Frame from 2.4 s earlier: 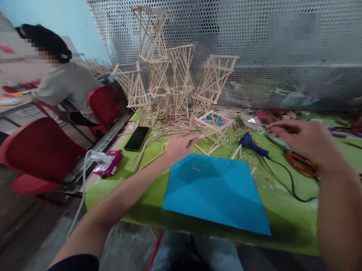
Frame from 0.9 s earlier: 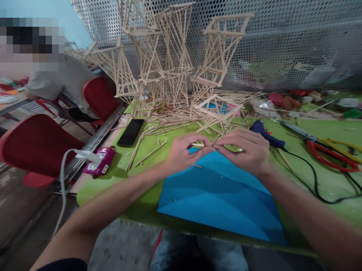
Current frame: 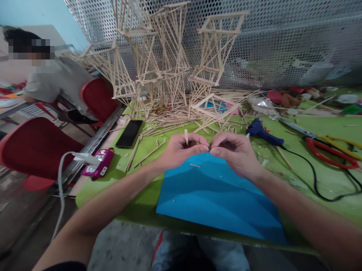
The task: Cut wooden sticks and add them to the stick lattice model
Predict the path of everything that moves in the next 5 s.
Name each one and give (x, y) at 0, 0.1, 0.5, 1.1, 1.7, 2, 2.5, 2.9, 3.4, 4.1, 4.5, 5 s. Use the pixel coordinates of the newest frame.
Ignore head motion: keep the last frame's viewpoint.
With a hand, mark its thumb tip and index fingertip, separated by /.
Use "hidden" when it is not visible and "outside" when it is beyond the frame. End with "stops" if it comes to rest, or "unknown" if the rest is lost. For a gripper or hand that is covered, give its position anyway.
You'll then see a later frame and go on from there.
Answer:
long thin wooden stick: (187, 138) (187, 139) (190, 138) (192, 147) (193, 138) (192, 138) (189, 147) (197, 171) (197, 171) (197, 174) (198, 122) (231, 121)
left hand: (209, 149)/(205, 150) (208, 148)/(206, 150) (207, 147)/(204, 148) (206, 153)/(202, 144) (206, 146)/(202, 143) (209, 148)/(203, 145) (205, 151)/(205, 146) (221, 173)/(216, 162) (219, 171)/(215, 161) (218, 171)/(215, 164) (213, 127)/(210, 120) (241, 126)/(248, 119)
right hand: (209, 151)/(212, 150) (209, 151)/(213, 150) (210, 148)/(212, 149) (204, 149)/(207, 148) (203, 148)/(207, 147) (202, 151)/(209, 150) (213, 149)/(212, 162) (212, 160)/(215, 172) (213, 162)/(218, 171) (212, 164)/(213, 171) (203, 162)/(214, 175) (209, 158)/(214, 172)

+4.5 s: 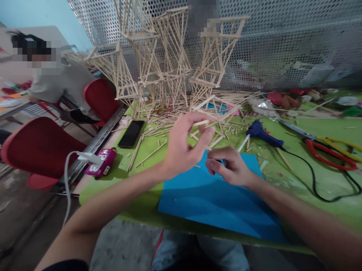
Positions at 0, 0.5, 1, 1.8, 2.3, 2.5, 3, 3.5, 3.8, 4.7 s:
long thin wooden stick: (200, 123) (231, 123) (227, 120) (212, 113) (214, 115) (215, 116) (210, 101) (189, 156) (191, 162) (192, 156)
left hand: (214, 128)/(212, 122) (241, 127)/(248, 121) (240, 126)/(245, 117) (223, 109)/(232, 119) unknown
right hand: (204, 163)/(215, 175) (210, 159)/(214, 172) (210, 159)/(214, 173) (210, 155)/(217, 177) (211, 165)/(212, 180) (211, 164)/(210, 179) (221, 145)/(216, 156) (214, 159)/(210, 161) (210, 155)/(207, 157) (208, 149)/(205, 151)

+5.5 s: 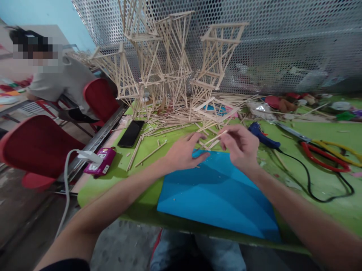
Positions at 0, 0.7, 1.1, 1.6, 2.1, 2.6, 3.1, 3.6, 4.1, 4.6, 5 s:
long thin wooden stick: (214, 139) (210, 129) (209, 131) (209, 131) (208, 131) (210, 131) (219, 131) (212, 135) (220, 134) (222, 133) (217, 137)
small square stick lattice frame: (213, 120) (209, 124) (207, 124) (207, 124) (207, 124) (205, 124) (200, 115) stops
left hand: (206, 151)/(206, 139) (195, 141)/(194, 138) (196, 145)/(194, 145) (195, 147)/(193, 146) (195, 147)/(193, 146) (191, 143)/(193, 143) (188, 136)/(189, 135) (206, 144)/(204, 147) (198, 143)/(198, 143) (187, 137)/(191, 137) (193, 144)/(196, 144)
right hand: (221, 133)/(218, 134) (225, 121)/(224, 122) (223, 122)/(220, 122) (218, 123)/(219, 124) (216, 125)/(218, 127) (220, 122)/(221, 123) (229, 121)/(232, 126) (216, 132)/(218, 133) (230, 133)/(230, 133) (238, 131)/(238, 132) (233, 135)/(236, 134)

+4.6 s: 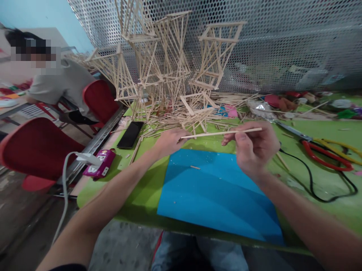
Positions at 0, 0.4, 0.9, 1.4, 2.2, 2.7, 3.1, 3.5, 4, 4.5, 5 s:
long thin wooden stick: (221, 133) (216, 137) (194, 139) (191, 145) (192, 143) (200, 137) (220, 117) (229, 121) (224, 125) (253, 122) (256, 121)
small square stick lattice frame: (198, 114) (198, 114) (198, 114) (198, 114) (198, 114) (198, 114) (198, 114) (198, 114) (198, 115) (204, 117) (208, 126)
left hand: (187, 138)/(191, 138) (193, 145)/(196, 145) (208, 168)/(216, 156) (208, 167)/(224, 158) (209, 164)/(226, 156) (206, 162)/(210, 133) (196, 142)/(202, 124) (193, 130)/(190, 133) (190, 135)/(189, 134) (197, 138)/(197, 139) (194, 141)/(194, 141)
right hand: (237, 131)/(238, 132) (233, 136)/(236, 134) (215, 145)/(219, 146) (211, 148)/(215, 151) (210, 147)/(216, 150) (219, 138)/(222, 140) (236, 118)/(241, 123) (250, 108)/(250, 114) (237, 113)/(236, 113) (268, 111)/(269, 112) (277, 111)/(279, 113)

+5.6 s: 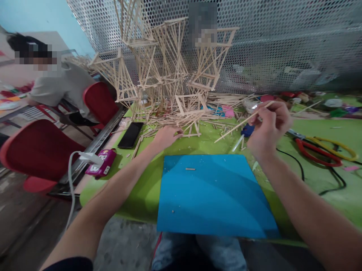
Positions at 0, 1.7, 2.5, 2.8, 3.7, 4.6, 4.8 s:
small square stick lattice frame: (191, 114) (227, 104) (225, 104) (222, 105) stops
right hand: (259, 110)/(260, 112) (230, 115)/(237, 123) (230, 115)/(234, 124) (229, 115)/(233, 126) (230, 117)/(235, 126) (234, 114)/(235, 123) (231, 115)/(235, 125)

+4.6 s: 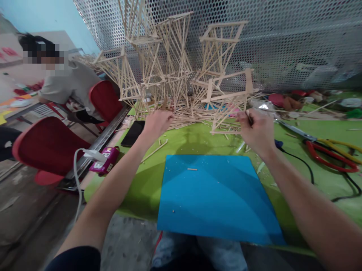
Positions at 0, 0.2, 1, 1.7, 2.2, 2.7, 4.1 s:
left hand: (171, 118)/(172, 120) (194, 148)/(192, 149) (185, 138)/(190, 141) (194, 147)/(194, 148) (192, 146)/(194, 148) unknown

